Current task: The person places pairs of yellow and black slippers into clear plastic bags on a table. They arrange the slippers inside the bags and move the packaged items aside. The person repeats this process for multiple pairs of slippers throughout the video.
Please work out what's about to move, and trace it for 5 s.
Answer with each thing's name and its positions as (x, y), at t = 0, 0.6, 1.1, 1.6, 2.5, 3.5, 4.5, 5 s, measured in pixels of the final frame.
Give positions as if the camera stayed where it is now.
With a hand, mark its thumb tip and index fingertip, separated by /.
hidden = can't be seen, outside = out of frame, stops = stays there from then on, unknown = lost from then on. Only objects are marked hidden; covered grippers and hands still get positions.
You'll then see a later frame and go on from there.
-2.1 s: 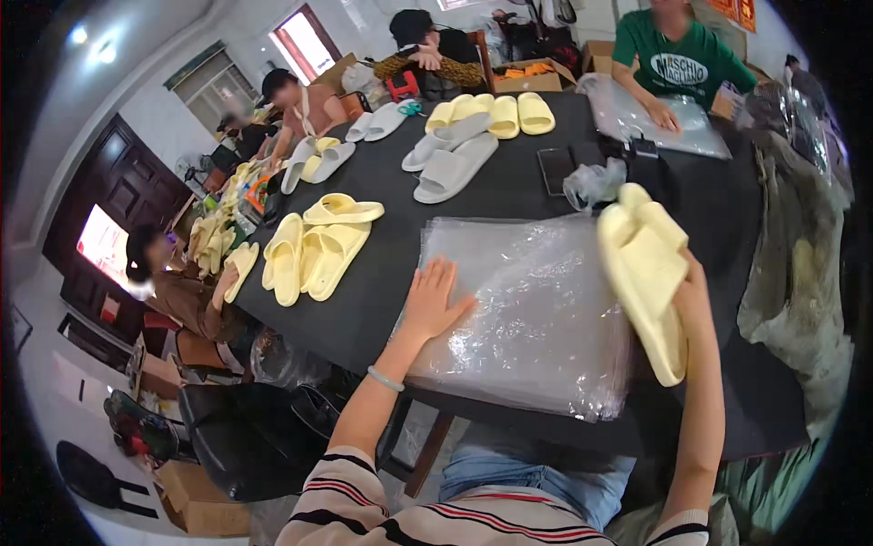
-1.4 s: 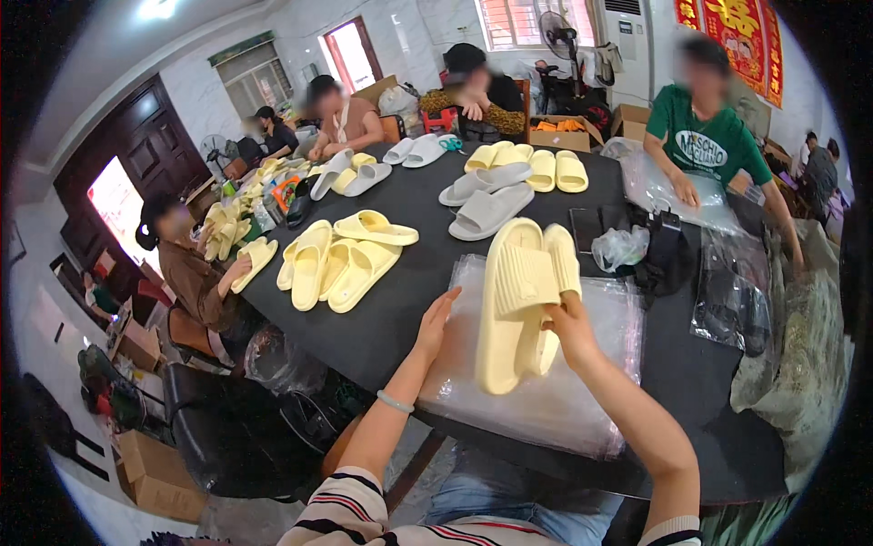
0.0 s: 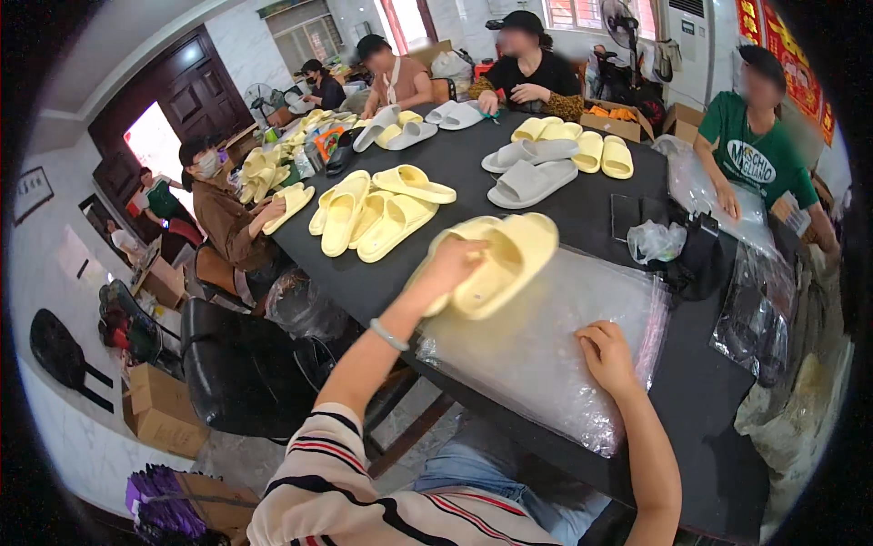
pair of yellow slippers: (488, 265) (415, 245) (392, 235) (366, 212) (355, 202) stops
left hand: (484, 262)/(489, 247) (433, 276)/(420, 250) (409, 267)/(393, 245) (385, 240)/(370, 224) (370, 233)/(352, 217) (473, 300)/(469, 270) stops
right hand: (586, 342)/(583, 335) (586, 342)/(583, 335) (587, 342)/(583, 336) (589, 346)/(586, 338) (587, 347)/(586, 339) (615, 321)/(645, 297) (697, 329)/(711, 312) (719, 339)/(722, 340)

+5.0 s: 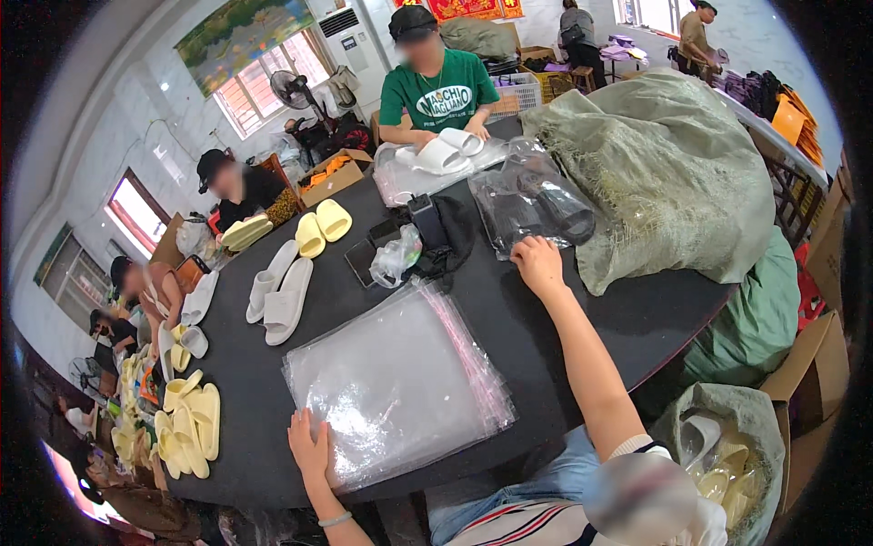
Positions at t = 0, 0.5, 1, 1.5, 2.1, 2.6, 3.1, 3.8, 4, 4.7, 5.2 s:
pair of black slippers: (540, 207) (508, 288) (388, 405) (387, 402) (387, 402) (387, 402) (385, 410) (375, 389) (373, 392) (380, 384) (513, 304)
clear plastic bag: (532, 202) (499, 276) (379, 406) (404, 394) (388, 400) (396, 388) (386, 403) (389, 387) (386, 389) (372, 400) (363, 403)
right hand: (514, 259)/(517, 256) (487, 327)/(489, 319) (287, 346)/(279, 335) (463, 329)/(466, 324) (425, 331)/(413, 304) (440, 356)/(430, 341) (375, 396)/(389, 377) (377, 406)/(357, 378) (368, 408)/(347, 384) (378, 386)/(374, 373) (530, 293)/(527, 280)

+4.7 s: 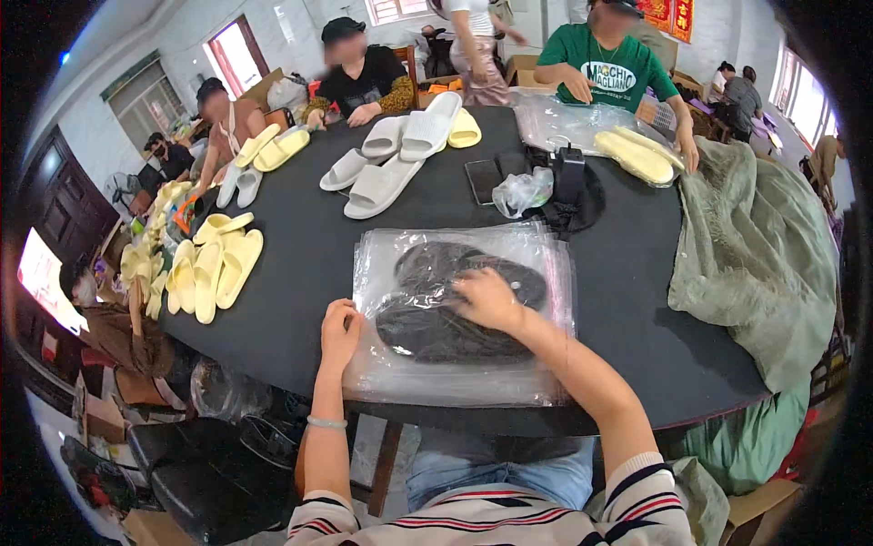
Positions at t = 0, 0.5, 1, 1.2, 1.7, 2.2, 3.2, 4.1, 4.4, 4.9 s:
pair of black slippers: (454, 303) (606, 293) (489, 300) (478, 323) (481, 325) (481, 325) (264, 261) (255, 268) stops
clear plastic bag: (460, 317) (464, 316) (480, 316) stops
left hand: (358, 315)/(353, 317) (361, 313)/(355, 315) (364, 315)/(355, 316) (366, 317)/(357, 317) (358, 314)/(345, 294) (472, 319)/(481, 302) (248, 285)/(257, 274) (360, 269)/(344, 253) (355, 271)/(342, 258) (373, 289)/(352, 265)
right hand: (453, 304)/(454, 289) (628, 292)/(630, 279) (522, 298)/(533, 285) (485, 321)/(488, 303) (555, 293)/(551, 280) (555, 290)/(548, 283) (556, 293)/(549, 292) (554, 289)/(561, 263) (542, 298)/(557, 266) (549, 302)/(559, 267)

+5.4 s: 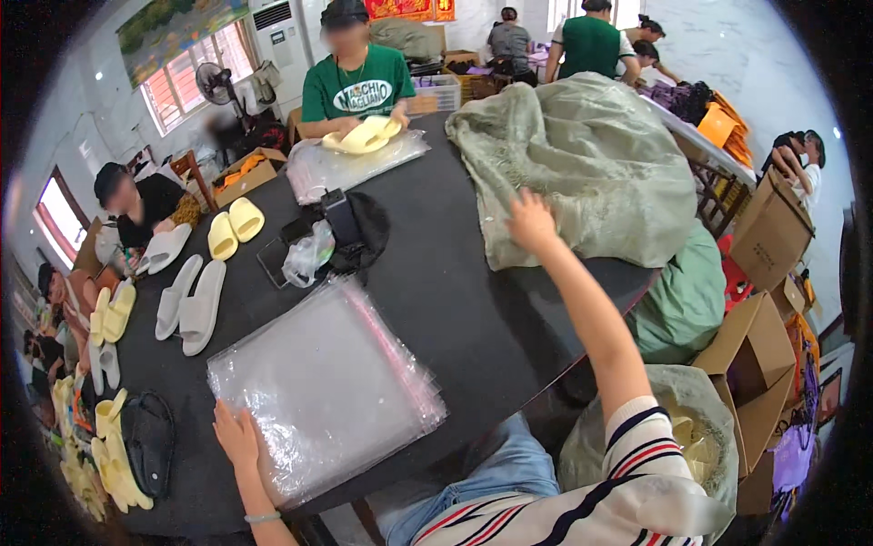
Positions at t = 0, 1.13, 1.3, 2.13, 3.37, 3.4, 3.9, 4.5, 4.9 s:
pair of yellow slippers: hidden (597, 248) (573, 228) (356, 403) (273, 398) (273, 398) (273, 398) (273, 398) (279, 395)
clear plastic bag: hidden (601, 243) (580, 223) (381, 397) (312, 395) (312, 394) (315, 396) (318, 389) (320, 391)
left hand: (241, 414)/(217, 402) (240, 416)/(218, 403) (241, 416)/(220, 403) (252, 411)/(224, 399) (240, 412)/(232, 403) (240, 412)/(232, 403) (247, 416)/(235, 402) (250, 425)/(237, 401) (251, 430)/(238, 399)
right hand: (506, 226)/(510, 202) (624, 268)/(610, 240) (598, 244)/(584, 221) (415, 336)/(394, 356) (384, 362)/(372, 323) (386, 369)/(371, 332) (403, 347)/(406, 359) (315, 401)/(289, 378) (312, 379)/(296, 365)

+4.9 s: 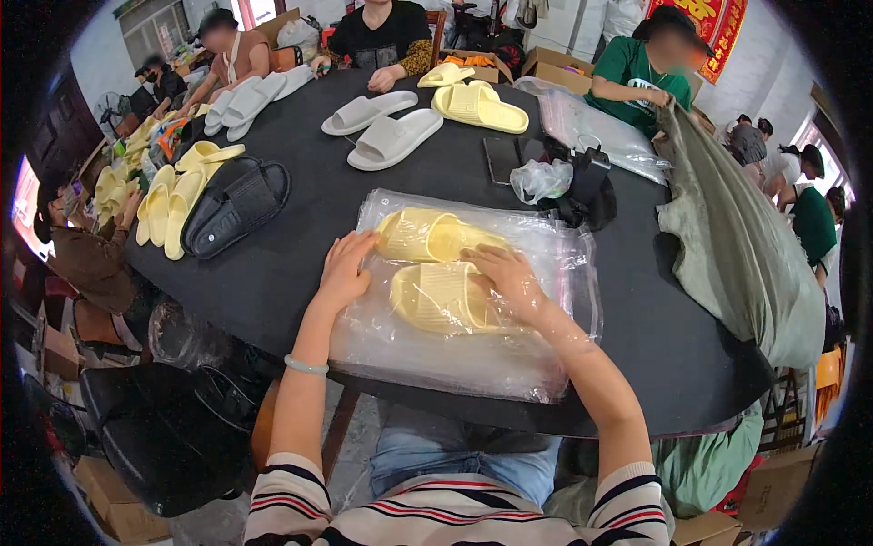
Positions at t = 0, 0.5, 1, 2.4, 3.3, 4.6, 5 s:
pair of yellow slippers: (447, 269) (517, 287) (556, 301) (550, 300) stops
left hand: (362, 271)/(376, 236) (363, 271)/(380, 241) (350, 268)/(371, 240) (354, 330)/(365, 301) (332, 342)/(334, 339) unknown
right hand: (475, 279)/(469, 255) (545, 301)/(536, 279) (580, 316)/(586, 295) (580, 318)/(582, 300) (580, 319)/(582, 300) (571, 349)/(588, 307) (566, 386)/(570, 376)

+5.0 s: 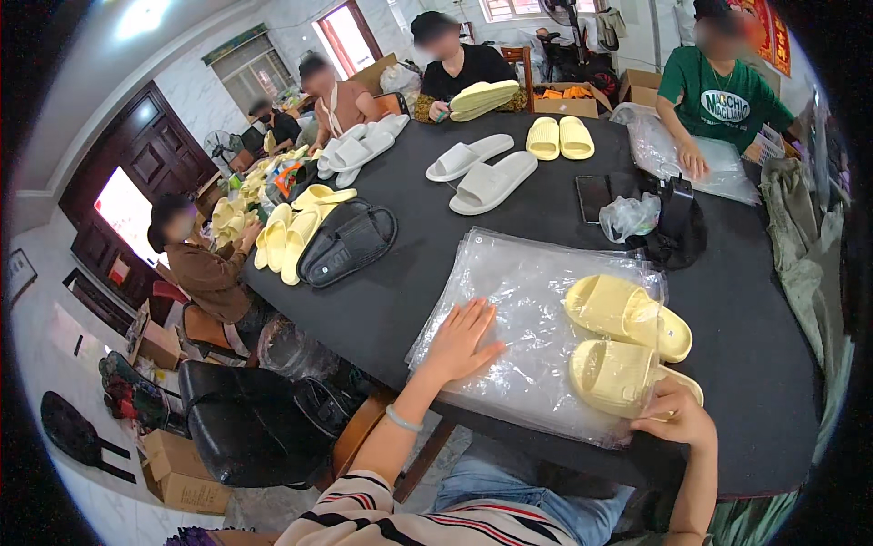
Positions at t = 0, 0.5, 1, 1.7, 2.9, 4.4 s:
pair of yellow slippers: (629, 348) (629, 348) (607, 335) (741, 358) (671, 348) (553, 339)
right hand: (632, 431)/(638, 421) (666, 386)/(665, 354) (620, 334)/(621, 325) (754, 355)/(754, 340) (690, 314)/(673, 300) (610, 336)/(611, 331)

